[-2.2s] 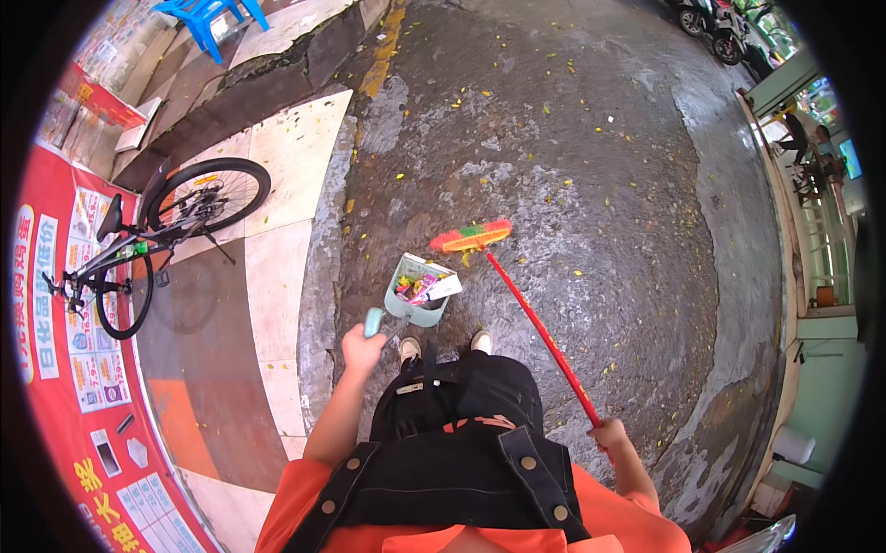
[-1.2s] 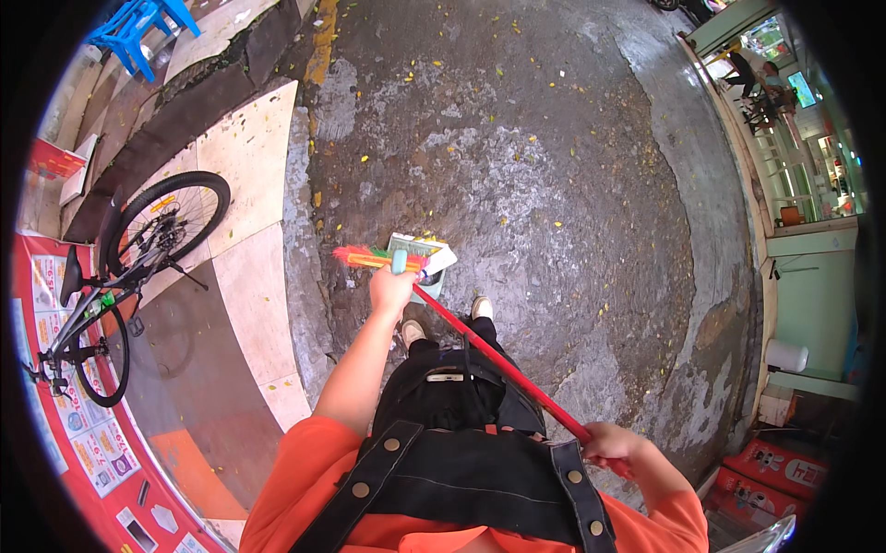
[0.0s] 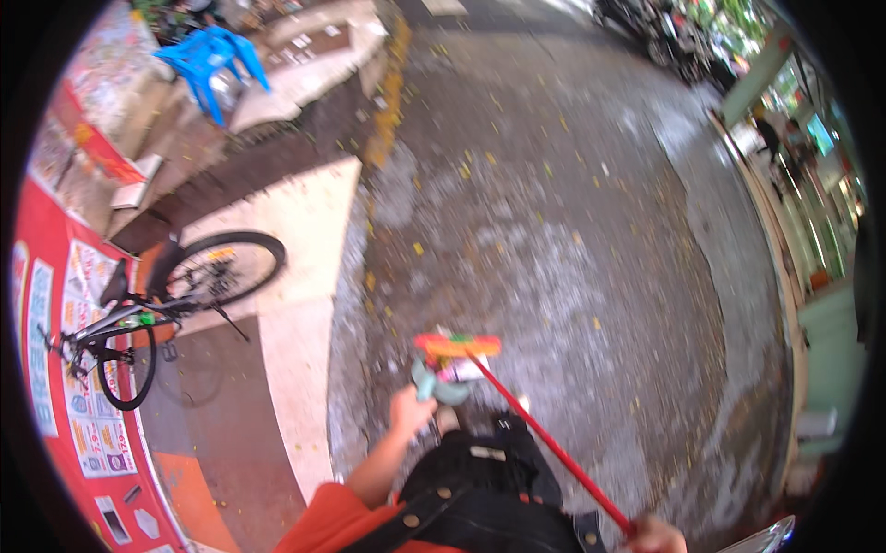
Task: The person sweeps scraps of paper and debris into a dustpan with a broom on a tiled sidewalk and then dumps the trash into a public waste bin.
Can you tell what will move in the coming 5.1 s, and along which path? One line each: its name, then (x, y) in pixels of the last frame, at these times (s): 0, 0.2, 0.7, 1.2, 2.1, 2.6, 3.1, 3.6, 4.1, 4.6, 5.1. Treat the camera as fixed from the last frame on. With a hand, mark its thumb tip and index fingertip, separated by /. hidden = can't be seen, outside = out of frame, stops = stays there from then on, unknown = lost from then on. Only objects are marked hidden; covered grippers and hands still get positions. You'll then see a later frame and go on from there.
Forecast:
red broom with orange head: (526, 418) (519, 348) (506, 160) (405, 62) (349, 27) (353, 25) (356, 18) (404, 2) outside outside outside
pale green long-handled dustpan: (446, 376) (455, 352) (442, 255) (381, 192) (276, 118) (297, 93) (308, 83) (319, 73) (324, 78) (326, 88) (330, 88)
left hand: (431, 401)/(421, 395) (429, 380)/(421, 383) (410, 254)/(406, 259) (341, 165)/(339, 167) (237, 32)/(236, 32) (235, 24)/(234, 23) (248, 12)/(248, 13) outside outside outside outside
right hand: (623, 545)/(630, 539) (620, 506)/(619, 490) (631, 291)/(627, 288) (492, 121)/(497, 119) (382, 43)/(386, 42) (401, 33)/(405, 36) (395, 28)/(398, 29) (445, 10)/(448, 11) outside outside outside

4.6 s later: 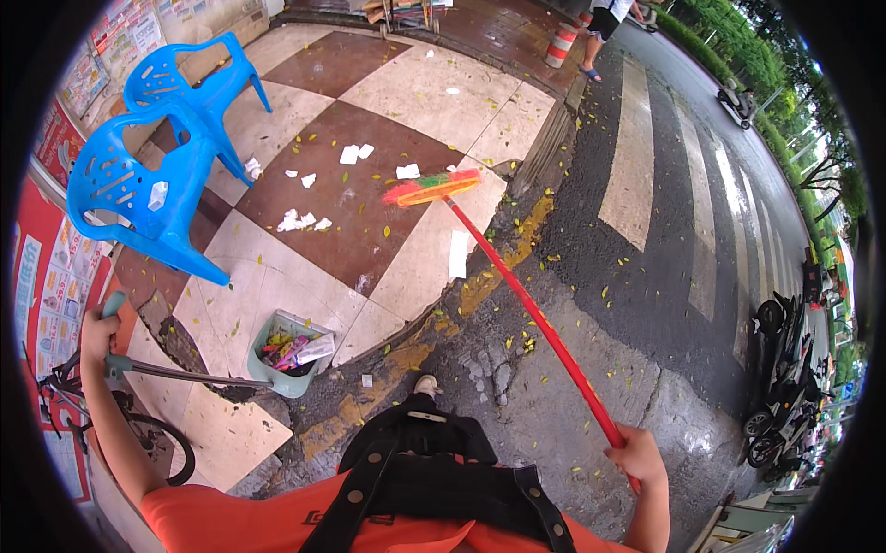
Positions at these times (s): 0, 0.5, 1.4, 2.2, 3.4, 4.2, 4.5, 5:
red broom with orange head: (515, 285) (535, 328) (593, 375) (597, 342) (574, 166) (554, 90) (509, 44) (491, 45)
pale green long-handled dustpan: (289, 354) (298, 351) (304, 337) (310, 341) stops
left hand: (110, 322)/(112, 322) (120, 368)/(122, 370) (147, 335)/(122, 323) (287, 358)/(260, 334) (585, 205)/(584, 205) (528, 131)/(532, 132) (492, 96)/(496, 97) (476, 69)/(479, 72)
right hand: (609, 454)/(609, 439) (635, 458)/(635, 452) (672, 497)/(672, 485) (676, 450)/(673, 433) (740, 189)/(729, 192) (625, 4)/(623, 21) outside outside

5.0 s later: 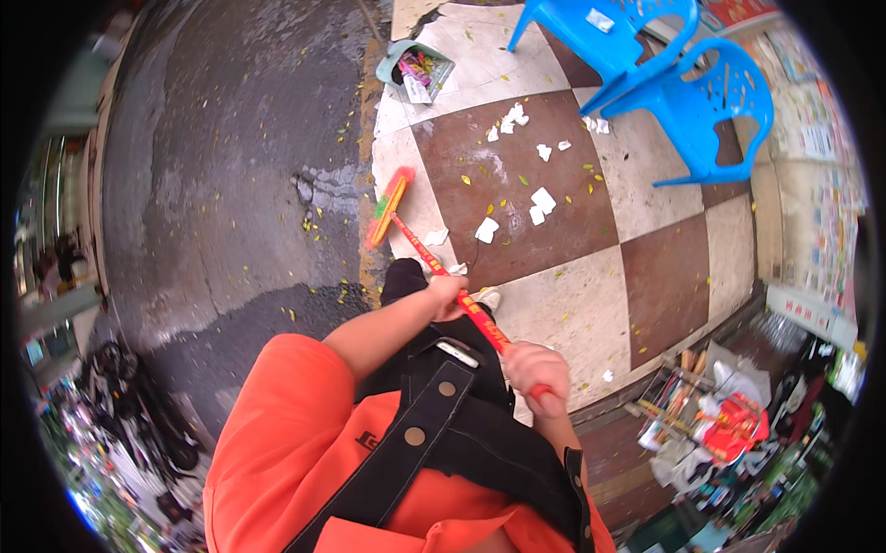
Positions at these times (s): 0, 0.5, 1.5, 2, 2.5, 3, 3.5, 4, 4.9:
red broom with orange head: (436, 267) (586, 309) (564, 95) (582, 89) (692, 162) (672, 150) (690, 145) (648, 161) (659, 164)
left hand: (469, 285)/(465, 287) (599, 311)/(596, 318) (581, 173)/(579, 182) (574, 147)/(572, 144) (669, 240)/(680, 225) (642, 199)/(648, 201) (652, 192)/(659, 202) (593, 201)/(592, 205) (592, 177)/(604, 176)
right hand: (544, 399)/(528, 392) (687, 438)/(676, 423) (743, 176)/(702, 204) (644, 168)/(624, 178) (780, 299)/(760, 292) (734, 245)/(711, 235) (748, 234)/(724, 231) (680, 217)/(651, 211) (642, 141)/(635, 146)

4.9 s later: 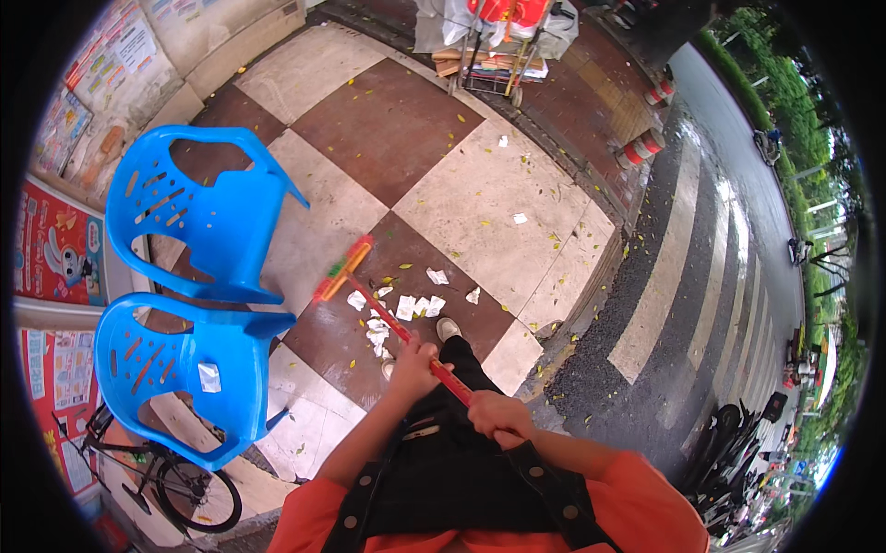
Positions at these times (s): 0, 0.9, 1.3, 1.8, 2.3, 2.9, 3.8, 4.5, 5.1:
red broom with orange head: (396, 326) (596, 235) (598, 242) (579, 214) (571, 133) (561, 124) (526, 172) (504, 251) (572, 234)
left hand: (445, 365)/(428, 350) (633, 272)/(634, 265) (629, 262)/(629, 257) (639, 241)/(635, 229) (586, 158)/(586, 154) (617, 109)/(615, 107) (629, 167)/(632, 173) (580, 311)/(582, 314) (647, 315)/(639, 323)
right hand: (488, 432)/(490, 429) (567, 234)/(558, 243) (560, 255)/(559, 253) (529, 227)/(531, 229) (534, 155)/(535, 156) (524, 163)/(528, 162) (513, 236)/(516, 232) (483, 276)/(484, 273) (533, 268)/(534, 269)

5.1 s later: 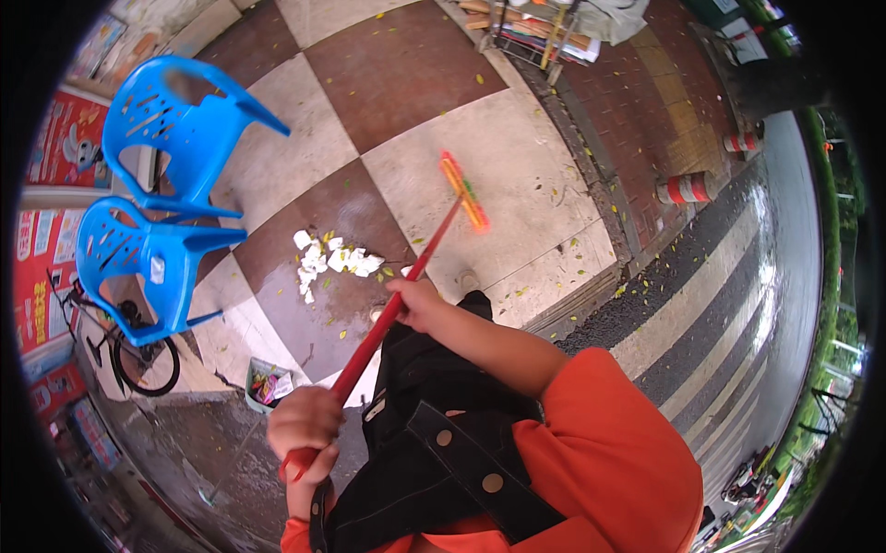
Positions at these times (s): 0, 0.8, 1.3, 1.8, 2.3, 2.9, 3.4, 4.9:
red broom with orange head: (415, 272) (541, 234) (604, 268) (592, 269) (607, 296) (491, 335) (302, 354) (274, 281)
left hand: (345, 443)/(331, 441) (519, 341)/(519, 334) (622, 371)/(610, 366) (629, 301)/(626, 299) (641, 395)/(634, 396) (463, 390)/(452, 391) (287, 488)/(266, 489) (257, 457)/(241, 455)
right hand: (392, 284)/(396, 286) (478, 257)/(485, 270) (538, 284)/(539, 292) (546, 266)/(548, 272) (562, 315)/(565, 317) (481, 323)/(484, 324) (318, 338)/(327, 341) (297, 299)/(301, 297)

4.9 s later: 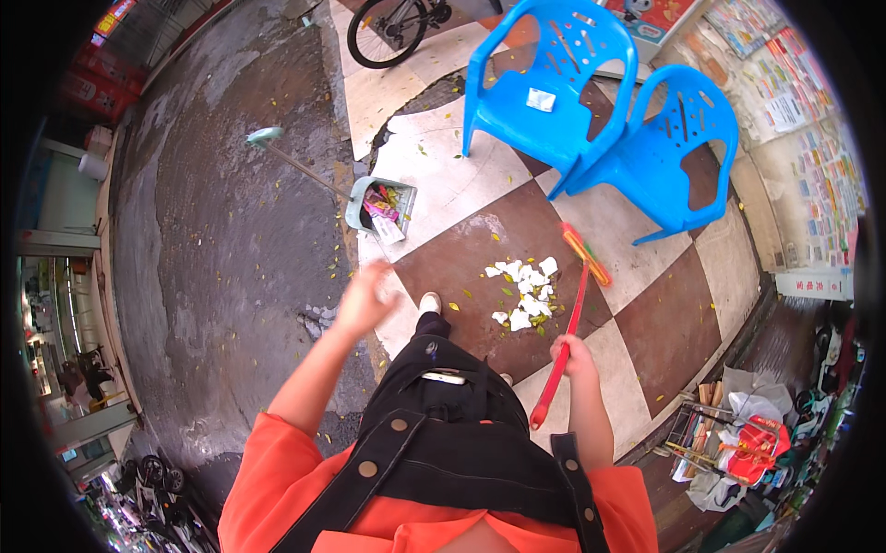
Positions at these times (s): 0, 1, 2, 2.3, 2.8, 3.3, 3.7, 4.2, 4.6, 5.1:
red broom with orange head: (577, 312) (530, 281) (500, 297) (543, 339) (505, 350) (556, 362) (587, 344) (602, 363) (613, 357) (592, 387)
pale green long-handled dustpan: (379, 207) (379, 207) (365, 212) (350, 240) (357, 332) (372, 393) (403, 382) (483, 374) (510, 369) (510, 362)
left hand: (396, 300)/(391, 271) (265, 165)/(262, 132) (234, 271)/(231, 273) (252, 370)/(250, 373) (313, 495)/(310, 495) (361, 538)/(359, 539) outside (473, 511)/(466, 511) (525, 463)/(514, 457) (548, 451)/(531, 441)
right hand: (559, 335)/(564, 342) (533, 392)/(540, 384) (572, 405)/(580, 406) (621, 424)/(629, 421) (602, 422)/(611, 415) (660, 408)/(671, 401) (681, 404)/(691, 397) (678, 416)/(678, 410) (667, 446)/(671, 440) (601, 470)/(603, 467)

